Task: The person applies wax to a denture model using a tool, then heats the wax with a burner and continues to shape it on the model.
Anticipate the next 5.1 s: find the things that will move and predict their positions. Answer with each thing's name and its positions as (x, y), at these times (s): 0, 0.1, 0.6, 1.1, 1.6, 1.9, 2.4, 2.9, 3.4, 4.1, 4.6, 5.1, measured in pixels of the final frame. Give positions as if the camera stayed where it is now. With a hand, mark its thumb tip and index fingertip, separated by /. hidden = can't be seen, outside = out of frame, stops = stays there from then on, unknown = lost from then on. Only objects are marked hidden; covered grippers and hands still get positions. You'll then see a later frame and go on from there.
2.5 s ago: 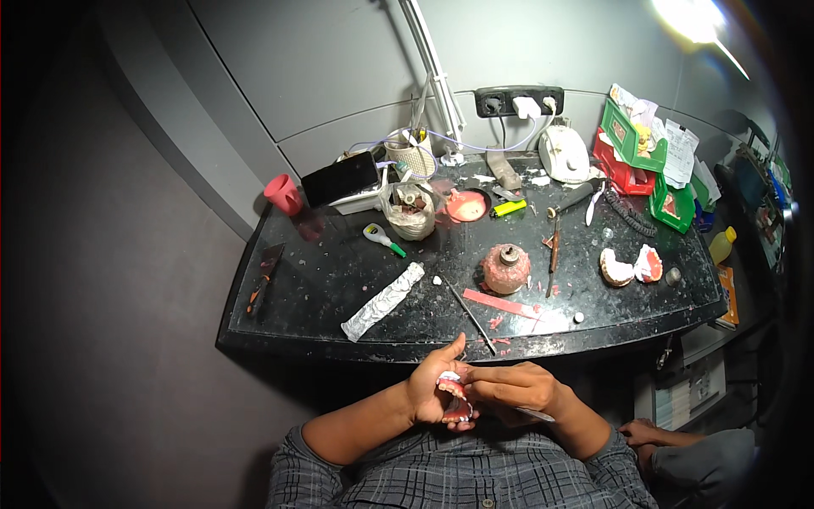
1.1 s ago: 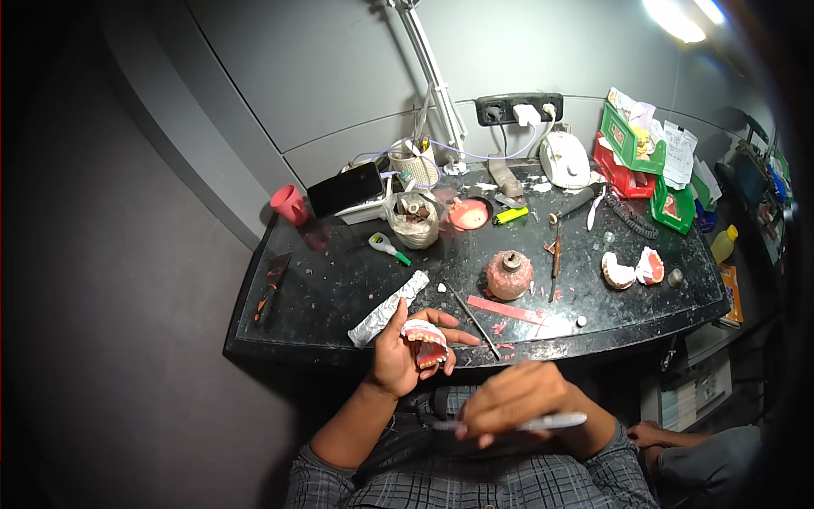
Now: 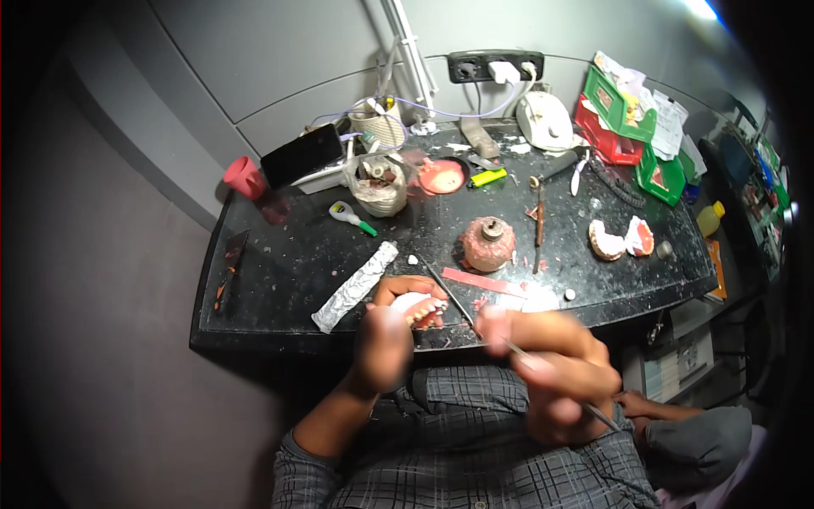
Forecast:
pink wax denture on white plaster model: (421, 310) (418, 321) (417, 330) (418, 327) (417, 323) (414, 313) (365, 271) (420, 242) (432, 245) (448, 270) (447, 273) (432, 257)
flat silver metal carver: (557, 384) (514, 360) (487, 375) (481, 376) (490, 357) (515, 330) (532, 295) (547, 262) (559, 231) stops
wooden-handled wax knife: (539, 225) (539, 225) (539, 225) (539, 225) (539, 225) (539, 225) (539, 225) (529, 227) (543, 200) (541, 184) (541, 186) (546, 179)
round wax-covered spirit burner: (488, 244) (488, 244) (488, 244) (488, 244) (488, 244) (488, 244) (488, 244) (488, 244) (488, 244) (488, 244) (484, 244) (470, 237)
left hand: (363, 304)/(427, 291) (369, 335)/(426, 295) (395, 379)/(424, 299) (391, 370)/(422, 296) (389, 364)/(420, 297) (371, 332)/(416, 287) (308, 241)/(386, 263) (437, 260)/(422, 219) (448, 280)/(429, 220) (458, 301)/(452, 250) (459, 295)/(475, 253) (446, 272)/(448, 235)
right hand: (559, 410)/(507, 379) (481, 355)/(472, 320) (452, 351)/(450, 339) (446, 361)/(442, 351) (448, 353)/(445, 341) (488, 341)/(482, 330) (552, 213)/(577, 224) (533, 219)/(549, 212) (546, 204)/(543, 201) (549, 175)/(550, 172) stops

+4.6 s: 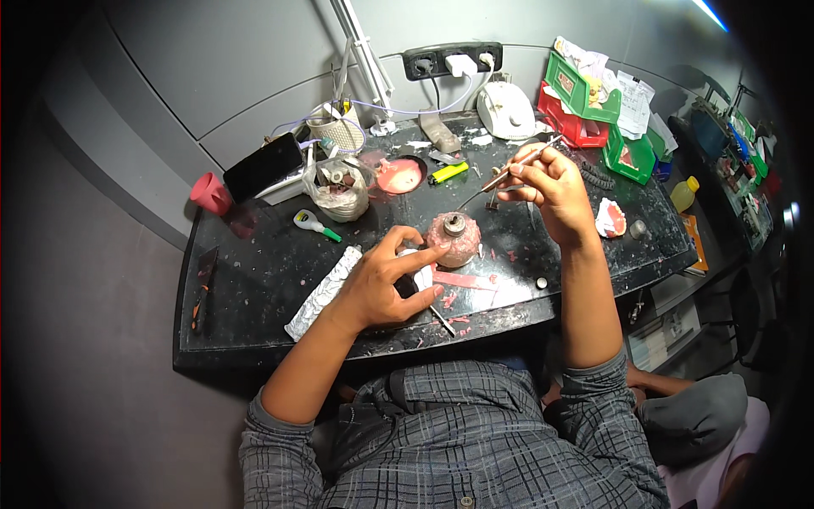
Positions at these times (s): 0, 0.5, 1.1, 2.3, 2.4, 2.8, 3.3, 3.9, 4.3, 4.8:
pink wax denture on white plaster model: (418, 271) (402, 256) (394, 248) (439, 233) (411, 225) (357, 205) (511, 366) (547, 398) (541, 412) (512, 436)
wooden-handled wax knife: (506, 176) (510, 168) (524, 171) (525, 173) (520, 174) (515, 174) (520, 178) stops
left hand: (432, 292)/(445, 249) (418, 270)/(417, 232) (418, 272)/(389, 215) (442, 265)/(421, 263) (430, 258)/(400, 232) (392, 229)/(280, 241) (491, 341)/(537, 311) (539, 399)/(574, 349) (534, 431)/(578, 372) (518, 438)/(553, 398)
right hand: (516, 165)/(516, 160) (515, 170)/(518, 160) (500, 175)/(501, 165) (512, 181)/(512, 167) (511, 181)/(512, 167) (506, 178)/(504, 165) stops

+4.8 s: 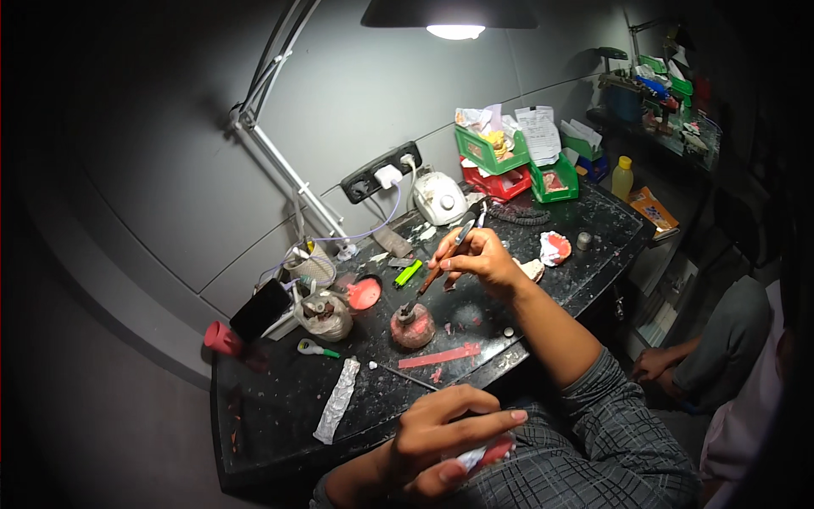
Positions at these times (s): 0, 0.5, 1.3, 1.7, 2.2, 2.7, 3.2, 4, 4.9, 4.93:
pink wax denture on white plaster model: (487, 454) (483, 458) (334, 338) (346, 336) (360, 334) (361, 335) (355, 351) (340, 335) (360, 339) (360, 340)
left hand: (490, 454)/(513, 417) (462, 470)/(512, 417) (340, 347)/(330, 318) (358, 341)/(342, 317) (382, 350)/(353, 320) (381, 350)/(354, 319) (363, 360)/(353, 331) (361, 341)/(337, 316) (382, 366)/(351, 322) (383, 366)/(352, 322)
right hand: (444, 265)/(442, 258) (446, 264)/(442, 255) (448, 262)/(445, 253) (447, 264)/(445, 255) (451, 262)/(447, 253) (449, 254)/(447, 251) (453, 248)/(448, 247) (452, 251)/(448, 248) (451, 267)/(447, 258) (451, 269)/(447, 260)

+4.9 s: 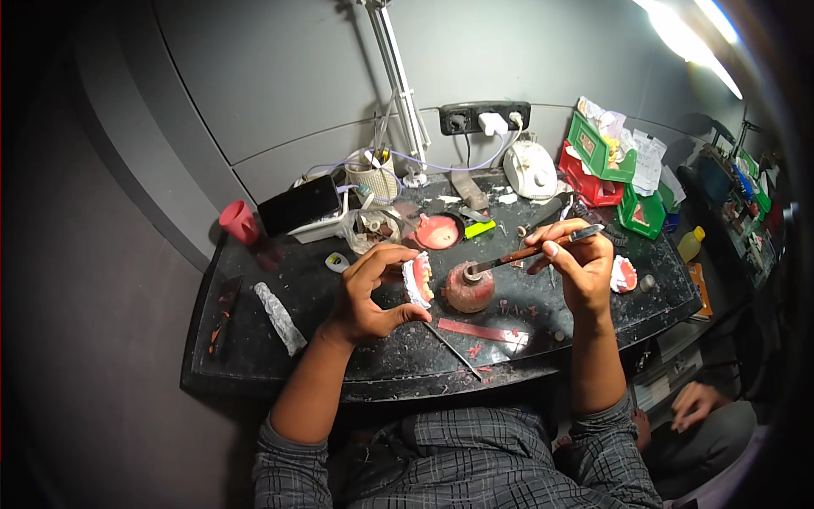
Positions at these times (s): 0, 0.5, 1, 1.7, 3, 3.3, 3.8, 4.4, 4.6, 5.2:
pink wax denture on white plaster model: (417, 280) (418, 283) (420, 286) (423, 288) (428, 295) (427, 299) (433, 309) (438, 321) (437, 321) (445, 322)
wooden-handled wax knife: (529, 251) (499, 291) (497, 288) (497, 280) (494, 271) (492, 271) (489, 278) (487, 282) (481, 286) (496, 279)
left hand: (431, 319)/(415, 256) (430, 322)/(415, 259) (428, 323)/(418, 264) (428, 320)/(425, 267) (417, 318)/(432, 270) (414, 319)/(436, 275) (415, 319)/(447, 284) (419, 322)/(453, 296) (416, 320)/(450, 295) (425, 321)/(460, 299)
right hand: (547, 247)/(547, 237) (506, 297)/(508, 284) (501, 294)/(505, 280) (508, 282)/(508, 270) (515, 266)/(510, 255) (516, 261)/(509, 253) (510, 260)/(502, 257) (512, 263)/(504, 256) (507, 270)/(500, 259) (512, 268)/(506, 258)

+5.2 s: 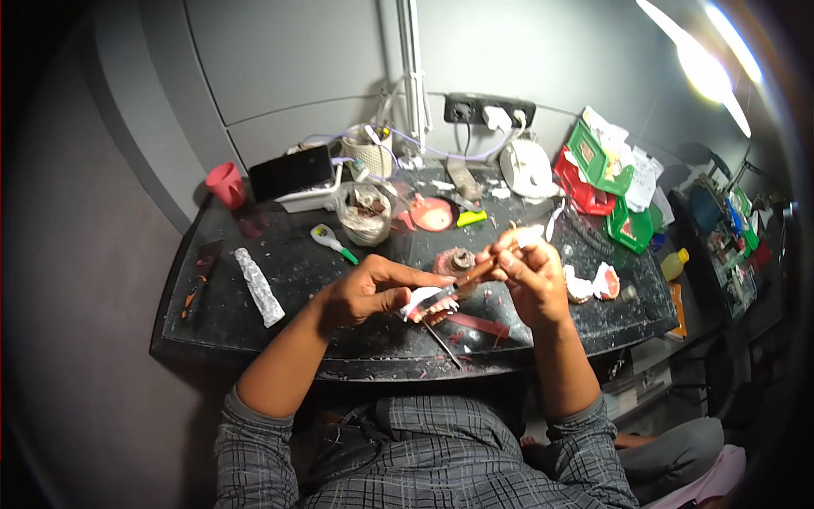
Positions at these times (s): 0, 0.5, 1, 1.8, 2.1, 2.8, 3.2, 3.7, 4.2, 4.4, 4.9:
pink wax denture on white plaster model: (429, 305) (429, 305) (429, 308) (419, 285) (410, 274) (380, 257) (383, 261) (386, 267) (393, 272) (399, 281) (409, 287)
wooden-handled wax knife: (483, 268) (479, 267) (474, 272) (524, 237) (518, 237) (518, 235) (521, 236) (520, 236) (520, 236) (518, 238) (479, 260)
left hand: (410, 301)/(445, 284) (416, 301)/(443, 283) (415, 299)/(444, 285) (411, 292)/(430, 263) (402, 277)/(421, 254) (349, 207)/(406, 245) (356, 211)/(408, 248) (360, 212)/(411, 259) (368, 217)/(414, 270) (381, 223)/(421, 277) (397, 233)/(430, 284)
right hand: (501, 259)/(496, 249) (497, 257)/(492, 246) (493, 261)/(488, 250) (540, 228)/(537, 226) (532, 228)/(531, 226) (531, 229)/(530, 222) (531, 230)/(532, 223) (533, 231)/(533, 224) (537, 232)/(536, 224) (537, 234)/(537, 222) (503, 261)/(505, 245)

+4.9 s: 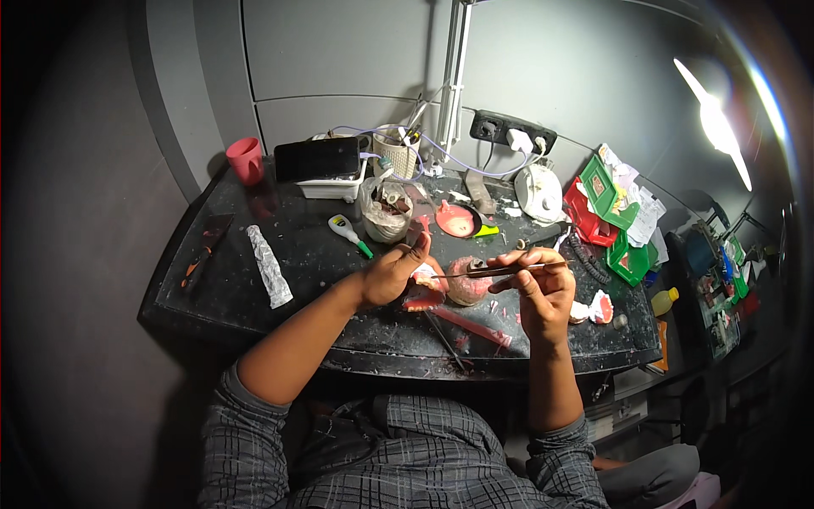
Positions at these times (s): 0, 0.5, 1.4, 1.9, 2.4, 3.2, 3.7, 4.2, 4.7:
pink wax denture on white plaster model: (425, 288) (426, 291) (429, 271) (431, 268) (436, 272) (442, 287) (451, 300) stops
wooden-handled wax knife: (499, 270) (493, 274) (495, 270) (534, 260) (532, 259) (503, 270) (499, 278) (494, 282) (493, 280)
left hand: (423, 233)/(443, 288) (426, 238)/(446, 289) (422, 237)/(447, 268) (414, 232)/(448, 260) (426, 249)/(451, 256) (441, 320)/(461, 273) (439, 336)/(471, 290) stops
right hand: (521, 274)/(525, 259) (511, 278)/(514, 264) (514, 275)/(516, 263) (554, 254)/(550, 250) (551, 252)/(546, 250) (526, 261)/(520, 253) (520, 267)/(514, 259) stops

